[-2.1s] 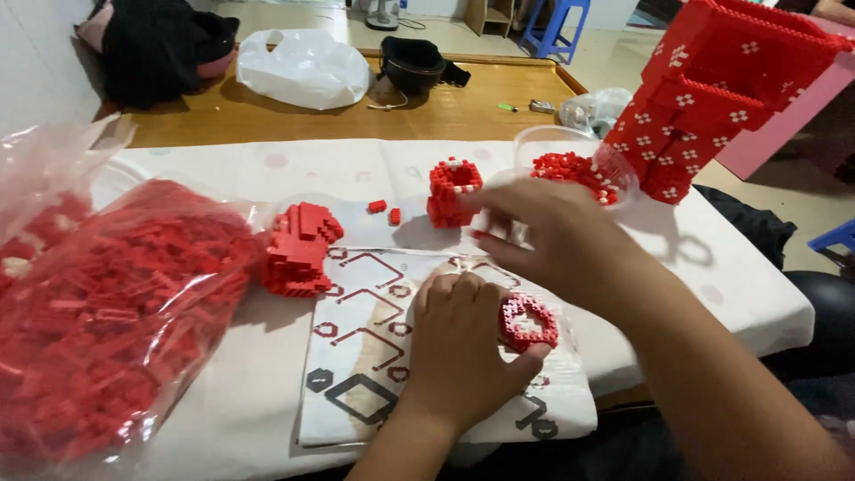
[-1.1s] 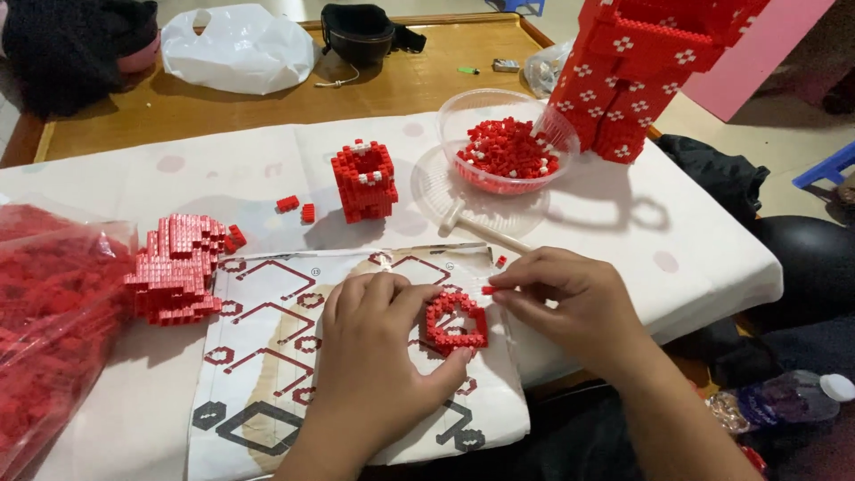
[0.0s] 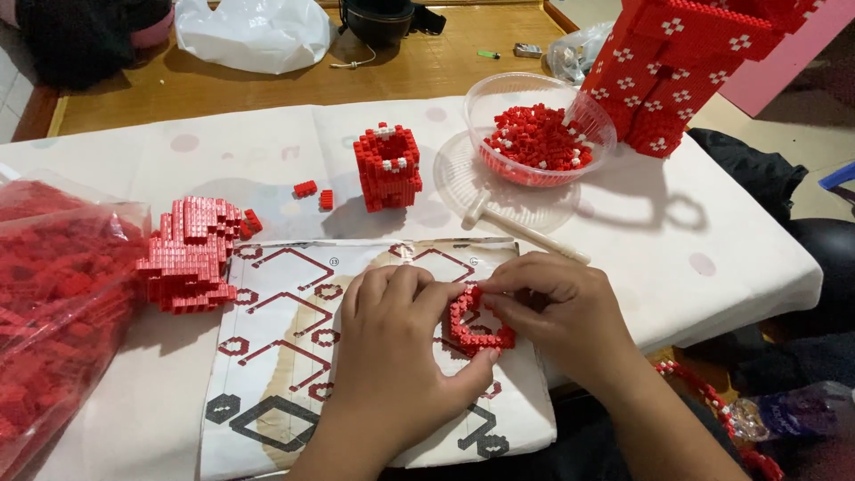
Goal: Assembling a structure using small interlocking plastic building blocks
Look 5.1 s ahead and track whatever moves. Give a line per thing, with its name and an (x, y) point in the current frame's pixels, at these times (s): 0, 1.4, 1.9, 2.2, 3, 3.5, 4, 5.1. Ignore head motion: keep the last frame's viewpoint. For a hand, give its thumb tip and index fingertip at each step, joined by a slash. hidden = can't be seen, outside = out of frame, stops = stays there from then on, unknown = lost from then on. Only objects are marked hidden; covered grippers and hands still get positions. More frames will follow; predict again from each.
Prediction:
red block ring: (480, 321) (463, 333) (457, 341) (457, 348) (458, 342) (454, 344) (456, 337) (480, 290)
small white plastic mallet: (516, 230) (517, 224) (539, 201) (503, 313) (536, 299) hidden hidden (527, 214)
left hand: (492, 350)/(463, 295) (489, 346)/(452, 294) (487, 347)/(445, 295) (484, 348)/(447, 302) (490, 348)/(446, 296) (486, 346)/(445, 295) (487, 348)/(446, 292) (500, 339)/(455, 263)
right hand: (487, 300)/(483, 290) (571, 249)/(578, 259) (587, 248)/(587, 264) (571, 353)/(564, 359) (582, 354)/(595, 379) (615, 366)/(604, 373) (609, 356)/(609, 380) (571, 238)/(595, 280)

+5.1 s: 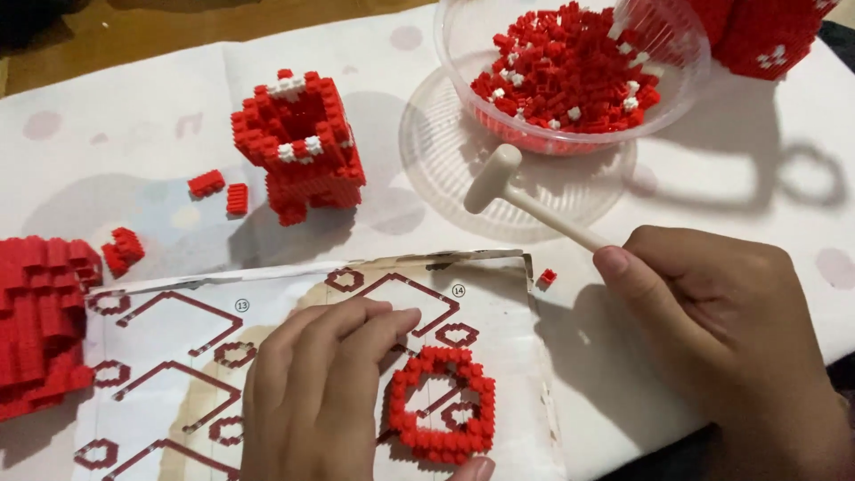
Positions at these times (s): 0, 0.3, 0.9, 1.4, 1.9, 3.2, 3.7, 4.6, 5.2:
red block ring: (442, 405) (443, 406) (444, 423) outside outside hidden hidden hidden (416, 439)
small white plastic mallet: (541, 211) (534, 211) (541, 226) (525, 244) stops
long thin red brick: hidden hidden hidden hidden hidden outside (324, 455) (513, 394) (491, 397)
short red brick: hidden hidden hidden hidden hidden (487, 433) (498, 341) stops
left hand: (487, 458)/(415, 319) (483, 438)/(431, 346) (505, 461)/(420, 365) outside/(396, 380) outside/(386, 389) outside outside/(352, 442) outside/(396, 395) (429, 431)/(419, 373)
right hand: (613, 254)/(653, 322) (603, 254)/(638, 314) (589, 256)/(611, 272) (602, 196)/(628, 203) (135, 262)/(144, 221) outside (504, 411)/(530, 378) (523, 430)/(516, 380) (496, 417)/(487, 386)

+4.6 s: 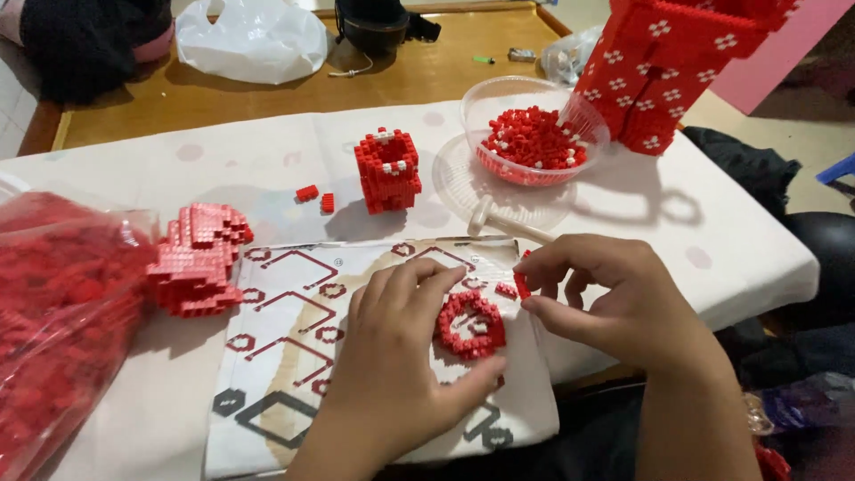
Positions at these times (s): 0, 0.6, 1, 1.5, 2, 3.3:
red block ring: (470, 326) (474, 298) (471, 295) (473, 303) stops
long thin red brick: (521, 285) (504, 311) (499, 310) (508, 308) (528, 315) (499, 303)
left hand: (499, 361)/(465, 273) (468, 329)/(458, 301) (447, 312)/(454, 308) (449, 321)/(451, 312) (447, 317)/(452, 317) (469, 321)/(459, 313)
right hand: (527, 304)/(523, 276) (508, 322)/(501, 304) (511, 322)/(498, 305) (507, 314)/(504, 310) (508, 315)/(512, 310) (504, 315)/(494, 293)

